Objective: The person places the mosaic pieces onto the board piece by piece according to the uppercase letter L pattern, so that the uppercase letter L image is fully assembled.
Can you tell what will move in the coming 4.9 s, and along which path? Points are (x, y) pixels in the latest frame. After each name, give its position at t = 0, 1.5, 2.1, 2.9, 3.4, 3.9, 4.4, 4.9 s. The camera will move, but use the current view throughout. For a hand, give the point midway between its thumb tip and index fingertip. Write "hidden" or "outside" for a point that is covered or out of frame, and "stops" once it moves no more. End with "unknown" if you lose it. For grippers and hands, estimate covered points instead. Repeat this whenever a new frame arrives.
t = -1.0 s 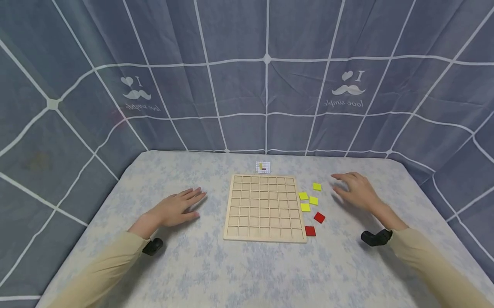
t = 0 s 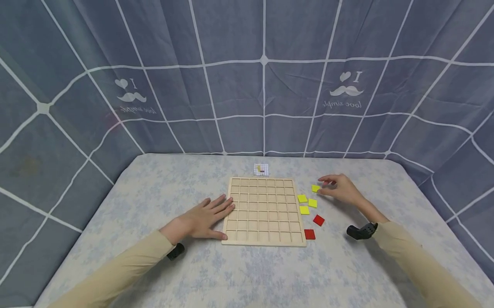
yellow square tile: (316, 188) (315, 188) (310, 188) (285, 184) (265, 185) (254, 187) stops
right hand: (316, 187) (316, 190) (312, 190) (285, 187) (265, 187) (254, 189) stops

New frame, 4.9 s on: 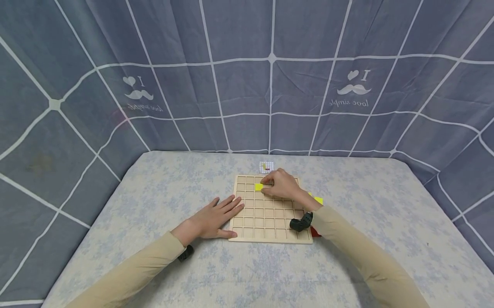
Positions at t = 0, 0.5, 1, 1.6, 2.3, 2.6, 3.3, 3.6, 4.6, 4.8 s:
yellow square tile: (319, 200) (319, 200) (319, 200) (319, 200) (319, 202) (319, 202) (319, 201) (319, 199) (299, 189) (292, 189)
right hand: (258, 188) (267, 185) (288, 183) (313, 191) (320, 204) (320, 204) (320, 204) (321, 202) (300, 192) (293, 192)

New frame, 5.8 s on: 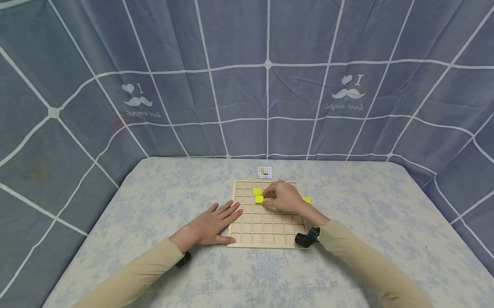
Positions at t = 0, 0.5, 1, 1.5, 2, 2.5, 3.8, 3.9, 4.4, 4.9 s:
right hand: (259, 201) (258, 201) (257, 201) (257, 201) (262, 197) (289, 188) (307, 201) stops

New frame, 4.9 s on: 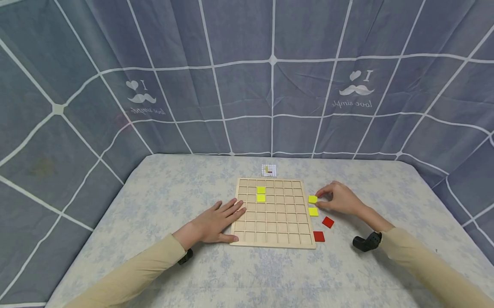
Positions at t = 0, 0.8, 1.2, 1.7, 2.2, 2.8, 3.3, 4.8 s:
yellow square tile: (313, 198) (302, 192) (291, 193) (277, 197) (263, 202) (261, 205) stops
right hand: (314, 202) (303, 195) (292, 195) (277, 199) (264, 205) (262, 207) (261, 208) (288, 196)

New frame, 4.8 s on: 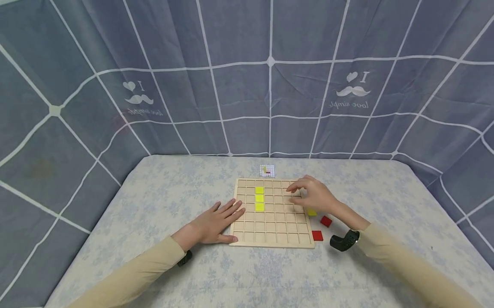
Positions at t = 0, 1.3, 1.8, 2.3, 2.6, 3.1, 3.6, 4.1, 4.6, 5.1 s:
yellow square tile: (312, 213) (312, 213) (312, 212) (312, 212) (313, 211) (314, 204) (299, 202) (282, 205) (267, 207) (261, 214)
right hand: (286, 197) (314, 212) (314, 214) (314, 214) (314, 213) (317, 208) (301, 206) (284, 207) (269, 210) (263, 215)

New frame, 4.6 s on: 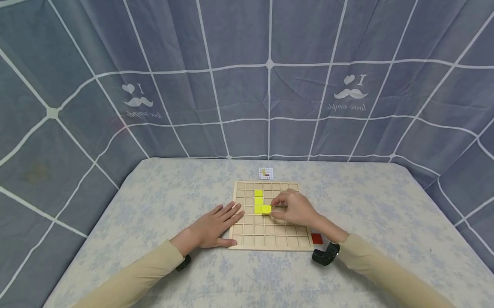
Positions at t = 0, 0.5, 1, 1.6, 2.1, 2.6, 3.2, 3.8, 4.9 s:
yellow square tile: (266, 209) (260, 216) stops
right hand: (268, 212) (262, 218) (262, 220) (261, 221) (260, 221) (261, 221) (270, 214) (293, 207) (324, 221)

